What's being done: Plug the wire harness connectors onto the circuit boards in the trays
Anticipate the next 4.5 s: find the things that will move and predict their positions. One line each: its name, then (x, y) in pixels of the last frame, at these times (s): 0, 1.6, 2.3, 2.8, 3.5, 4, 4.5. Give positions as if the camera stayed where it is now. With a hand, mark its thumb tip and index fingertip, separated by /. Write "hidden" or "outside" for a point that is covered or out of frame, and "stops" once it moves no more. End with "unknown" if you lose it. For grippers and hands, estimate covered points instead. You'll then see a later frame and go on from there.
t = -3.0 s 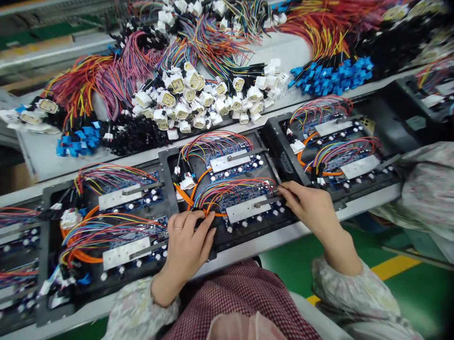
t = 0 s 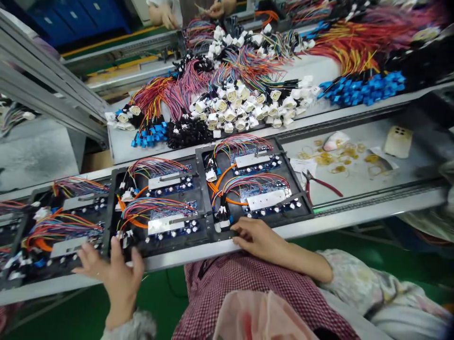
black tray with circuit boards: (255, 184) (254, 189) (247, 186) (248, 184) (244, 184) (248, 189) (256, 190)
left hand: (139, 247)/(118, 238) (238, 228)/(254, 210) (212, 199)/(210, 178) (223, 205)/(227, 194) unknown
right hand: (234, 241)/(230, 238) (299, 181)/(299, 195) (289, 174)/(287, 179) (287, 174)/(285, 178) (286, 173)/(285, 177) (287, 173)/(286, 174) (269, 122)/(264, 108)

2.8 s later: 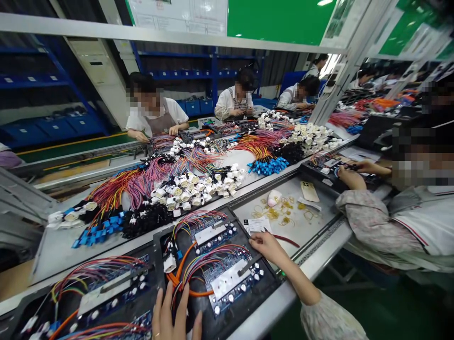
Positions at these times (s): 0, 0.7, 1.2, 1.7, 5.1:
right hand: (249, 242)/(250, 246) (248, 241)/(250, 245) (249, 241)/(250, 241) (223, 197)/(217, 188) (183, 208)/(168, 200)

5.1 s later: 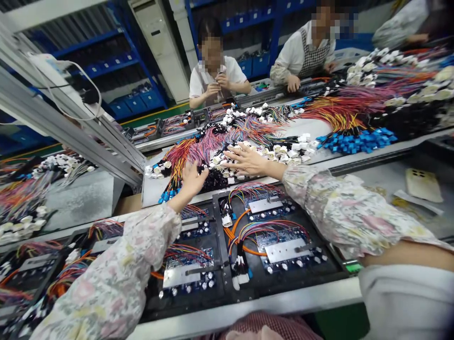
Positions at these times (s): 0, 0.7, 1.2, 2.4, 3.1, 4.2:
black tray with circuit boards: outside outside outside (402, 199) (367, 207) (379, 217)
left hand: (210, 171)/(202, 161) (263, 176)/(268, 158) (266, 171)/(270, 159) (286, 299)/(301, 271) (307, 290)/(315, 269) (379, 213)/(377, 197)
right hand: (237, 174)/(224, 165) (277, 158)/(274, 143) (272, 168)/(265, 155) (420, 243)/(408, 245) (377, 251)/(371, 254) outside

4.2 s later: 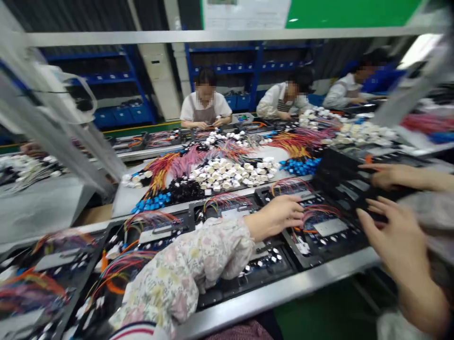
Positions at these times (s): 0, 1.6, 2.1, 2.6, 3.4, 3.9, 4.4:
black tray with boards and orange wires: hidden hidden hidden (262, 219) (247, 241) (250, 247) (244, 244)

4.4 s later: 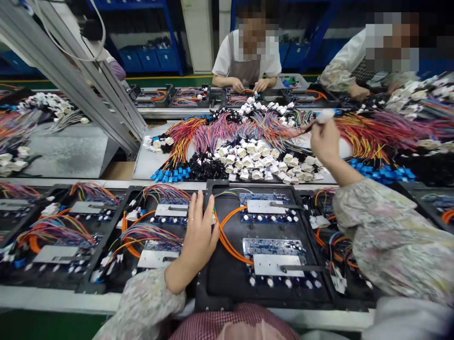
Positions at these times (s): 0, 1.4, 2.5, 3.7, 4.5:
black tray with boards and orange wires: (261, 244) (265, 234) stops
wire harness with white connector: (318, 121) (229, 249) (214, 247) (212, 249) (214, 251)
left hand: (212, 221)/(214, 195) (247, 255)/(252, 249) (231, 246)/(236, 240) (229, 244)/(233, 238) (231, 245)/(235, 236)
right hand: (315, 125)/(305, 122) (262, 277)/(260, 290) (257, 248)/(254, 247) (253, 251)/(255, 254) (255, 251)/(252, 250)

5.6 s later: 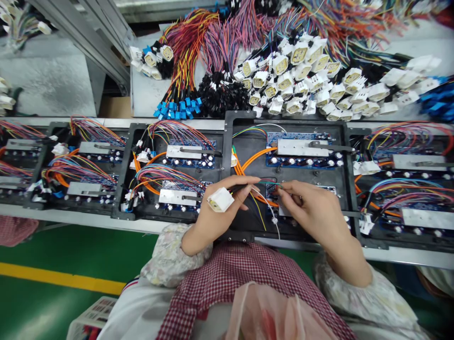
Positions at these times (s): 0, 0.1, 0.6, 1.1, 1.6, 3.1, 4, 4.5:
right hand: (280, 192)/(276, 192) (280, 192)/(276, 192) (291, 203)/(300, 219) (298, 184)/(294, 184) (298, 182)/(294, 183) (292, 188)/(286, 188) (278, 189)/(273, 191) (280, 191)/(274, 190)

